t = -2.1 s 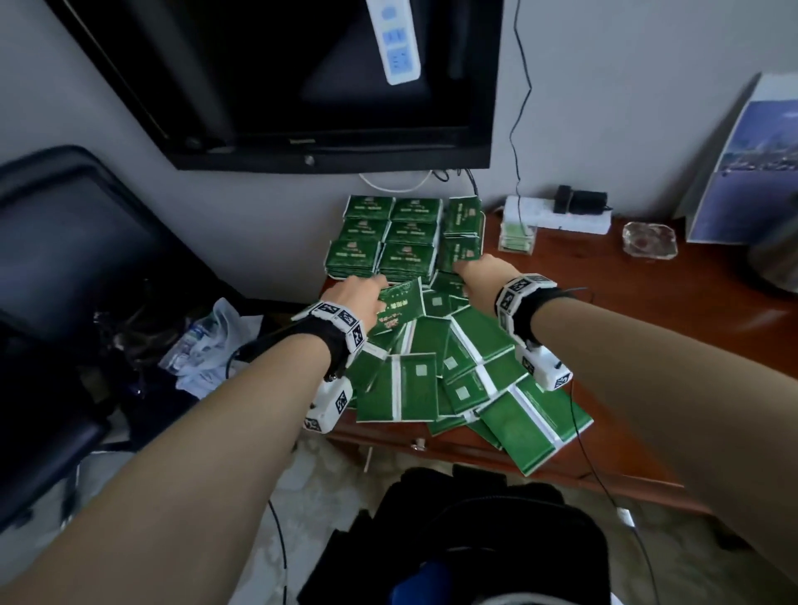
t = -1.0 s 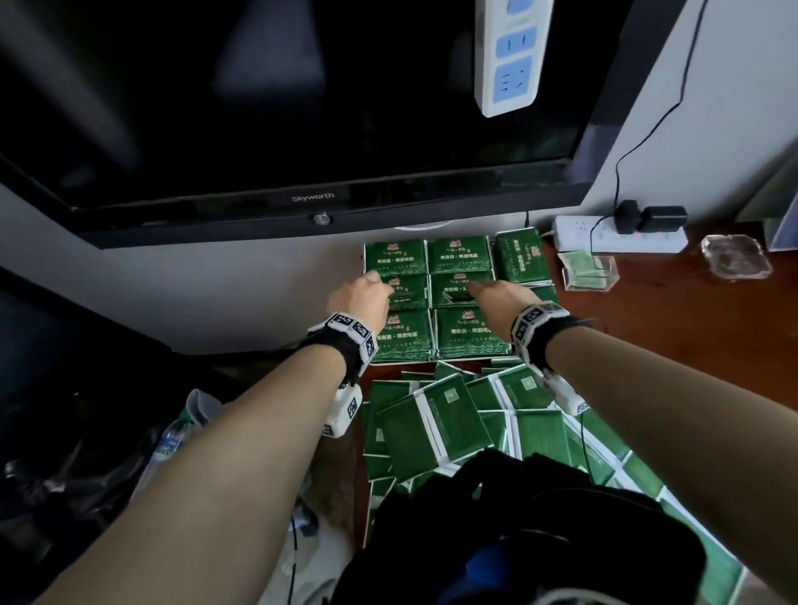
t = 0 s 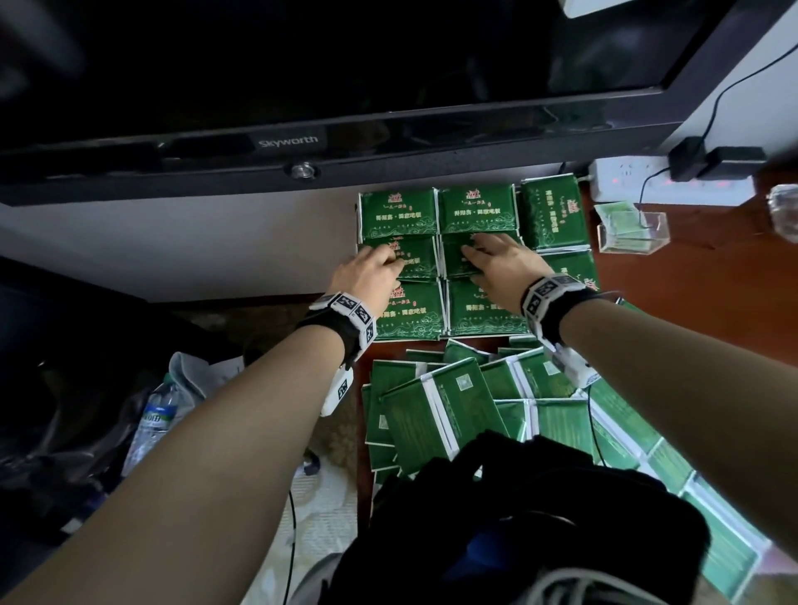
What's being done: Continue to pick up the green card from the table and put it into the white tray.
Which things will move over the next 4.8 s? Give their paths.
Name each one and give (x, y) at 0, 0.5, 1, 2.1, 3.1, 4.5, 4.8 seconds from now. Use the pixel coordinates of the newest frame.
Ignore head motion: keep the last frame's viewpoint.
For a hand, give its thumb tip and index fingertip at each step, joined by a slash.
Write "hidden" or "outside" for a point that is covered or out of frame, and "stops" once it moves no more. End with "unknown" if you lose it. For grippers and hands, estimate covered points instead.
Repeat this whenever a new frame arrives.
green card: (407, 256) (406, 257) (407, 254) (389, 242) stops
green card: hidden hidden hidden (663, 489) (680, 493) (782, 444) outside
green card: (723, 530) (723, 530) (723, 530) (723, 530) (693, 502) (791, 481) outside
left hand: (389, 279)/(399, 258) (393, 280)/(397, 256) (396, 281)/(397, 257) (609, 413)/(628, 419) (650, 497)/(655, 444) (721, 476)/(759, 455) (781, 480)/outside
right hand: (476, 278)/(464, 242) (470, 278)/(464, 240) (475, 274)/(463, 240) outside/(775, 514) (727, 503)/(760, 462) outside outside

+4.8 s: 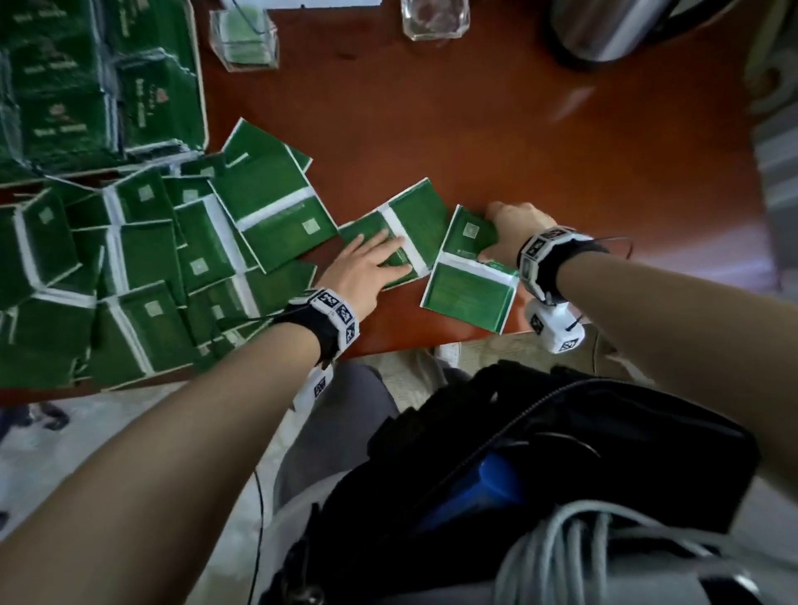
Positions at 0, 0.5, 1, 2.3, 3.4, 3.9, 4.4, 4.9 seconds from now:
green card: (397, 232) (399, 236) (381, 235) (368, 344) outside outside outside (15, 143)
green card: (474, 269) (477, 269) (493, 245) (460, 309) outside outside (12, 127) (66, 134)
left hand: (360, 279)/(413, 262) (395, 245)/(332, 250) (364, 235)/(349, 220) (354, 382)/(350, 366) outside outside outside outside
right hand: (480, 256)/(495, 223) (481, 260)/(494, 223) (504, 224)/(499, 201) (491, 326)/(488, 313) outside outside outside (73, 152)/(52, 121)

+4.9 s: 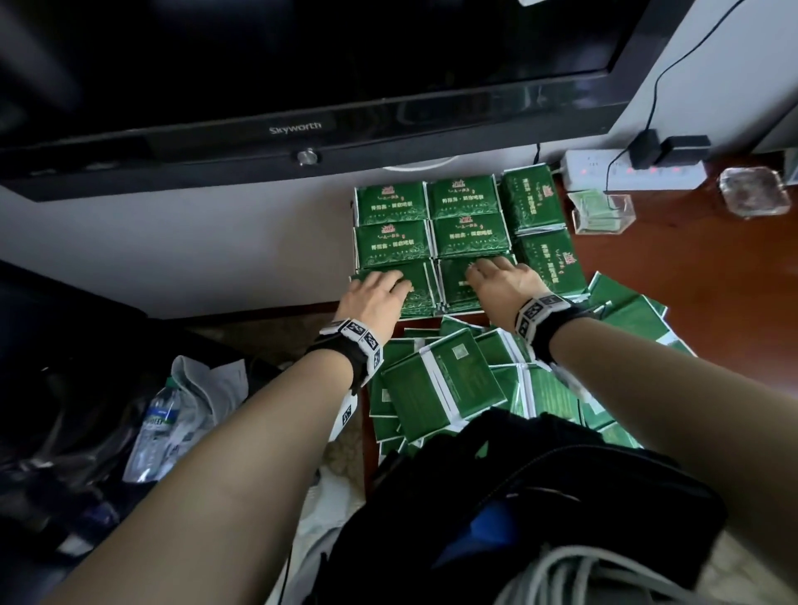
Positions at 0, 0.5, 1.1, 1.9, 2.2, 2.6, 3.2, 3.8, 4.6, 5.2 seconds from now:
green card: (405, 286) (406, 286) (396, 281) (374, 279) stops
green card: (468, 282) (464, 280) (473, 280) (513, 282) stops
green card: (642, 331) (642, 331) (642, 331) (642, 331) (646, 347) (636, 343) (653, 334) (713, 360) (687, 364) (742, 411)
green card: (655, 442) (655, 442) (655, 442) (655, 442) (655, 442) (674, 422) (721, 435) outside outside outside
left hand: (391, 306)/(407, 276) (396, 307)/(408, 274) (426, 306)/(435, 286) (634, 380)/(635, 383) (668, 415)/(670, 376) (659, 416)/(657, 374) (690, 373)/(683, 369) (766, 393)/(756, 383) (709, 357)/(674, 334) outside/(761, 392)
right hand: (496, 300)/(473, 274) (480, 303)/(470, 267) (486, 294)/(485, 268) (767, 449)/(756, 443) (705, 427)/(726, 430) (663, 433)/(684, 420) (759, 433)/(783, 436) outside outside outside

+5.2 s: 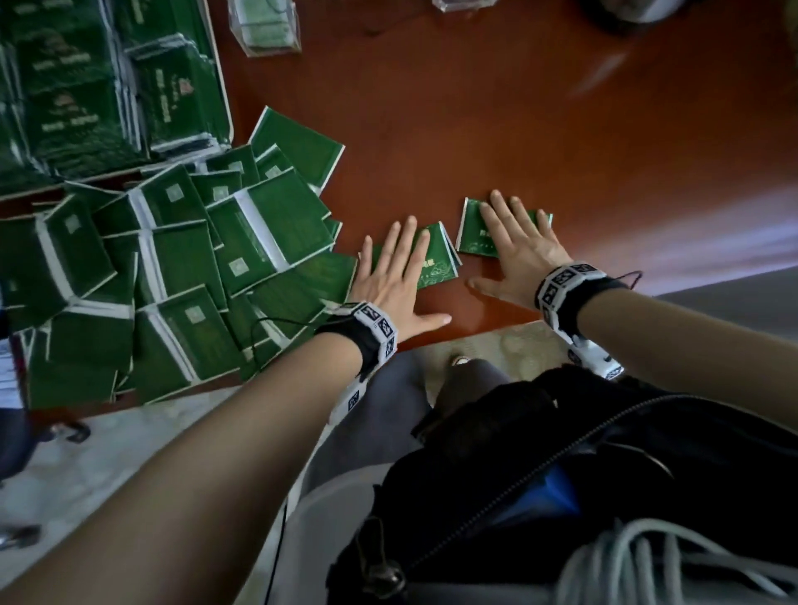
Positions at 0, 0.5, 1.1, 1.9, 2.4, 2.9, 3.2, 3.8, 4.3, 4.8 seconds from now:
green card: (421, 257) (453, 351) (344, 260) outside outside outside outside outside stops
green card: (496, 230) (500, 309) (439, 214) (169, 78) (156, 96) (166, 96) stops
left hand: (450, 318)/(420, 233) (429, 369)/(447, 330) (329, 291)/(315, 241) outside outside outside (116, 30)/outside (138, 47)/outside (143, 44)/outside (120, 38)/outside
right hand: (470, 283)/(487, 204) (537, 353)/(500, 305) (483, 260)/(488, 219) (162, 76)/(165, 61) (143, 80)/(130, 66) (133, 105)/(164, 84) (158, 8)/outside (160, 23)/outside (164, 21)/outside (179, 27)/(193, 22)

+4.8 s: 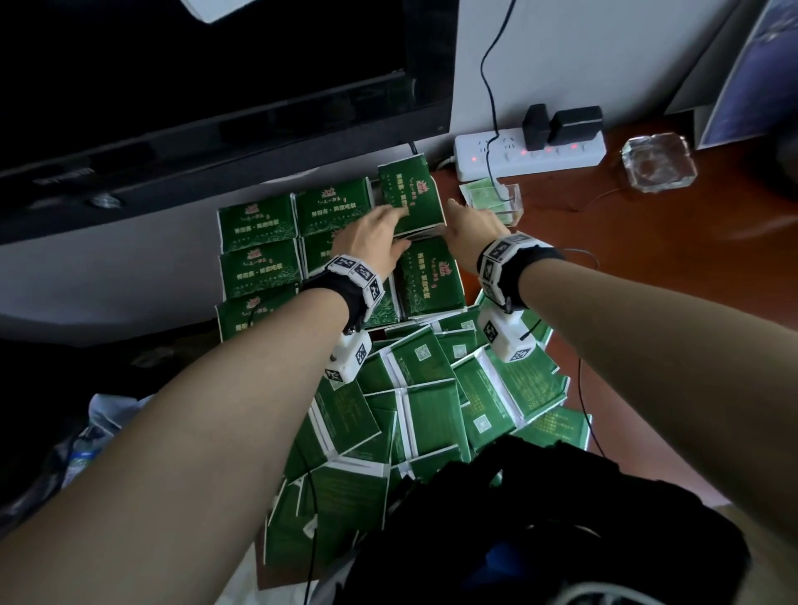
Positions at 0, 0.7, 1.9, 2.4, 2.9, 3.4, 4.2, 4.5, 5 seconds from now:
green card: (415, 423) (415, 423) (437, 411) (555, 375) (660, 317) (690, 327) (771, 501) outside (703, 339)
green card: (505, 390) (505, 390) (513, 383) (622, 340) (774, 298) (772, 322) outside outside (752, 285)
left hand: (407, 237)/(402, 207) (450, 372)/(460, 356) (466, 421)/(434, 372) (587, 341)/(529, 307) (647, 292)/(632, 291) (716, 368)/(661, 300) (737, 523)/(748, 487) (780, 507)/(761, 489) (700, 367)/(666, 304)
right hand: (448, 226)/(451, 218) (567, 359)/(560, 363) (529, 400)/(561, 353) (660, 334)/(649, 315) outside/(780, 256) (737, 375)/(728, 294) outside/(793, 460) outside (783, 283)/(743, 276)

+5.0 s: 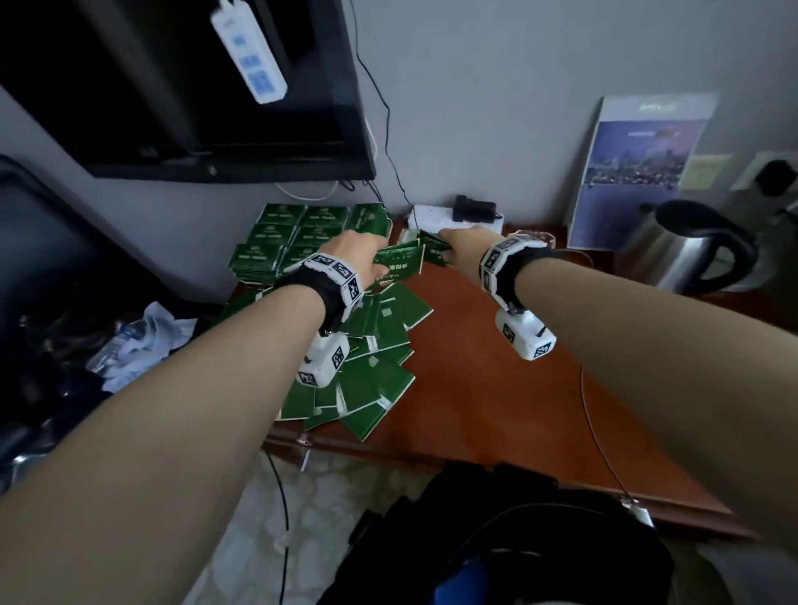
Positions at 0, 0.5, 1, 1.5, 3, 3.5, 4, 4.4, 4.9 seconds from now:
green card: (399, 261) (290, 240) (246, 231) (266, 203) (278, 210) (277, 209) (271, 211) stops
green card: (434, 247) (344, 237) (287, 228) (298, 203) (315, 211) stops
left hand: (385, 266)/(386, 240) (276, 246)/(283, 230) (230, 231)/(246, 224) (253, 215)/(275, 202) (271, 223)/(285, 208) (270, 222)/(286, 206) (267, 247)/(279, 234) (261, 294)/(276, 282) (265, 311)/(299, 299)
right hand: (450, 251)/(443, 250) (366, 245)/(361, 234) (309, 236)/(307, 233) (318, 223)/(309, 201) (334, 229)/(322, 206) (329, 232)/(324, 207) (339, 255)/(337, 238) (345, 304)/(344, 291) (325, 317)/(357, 304)

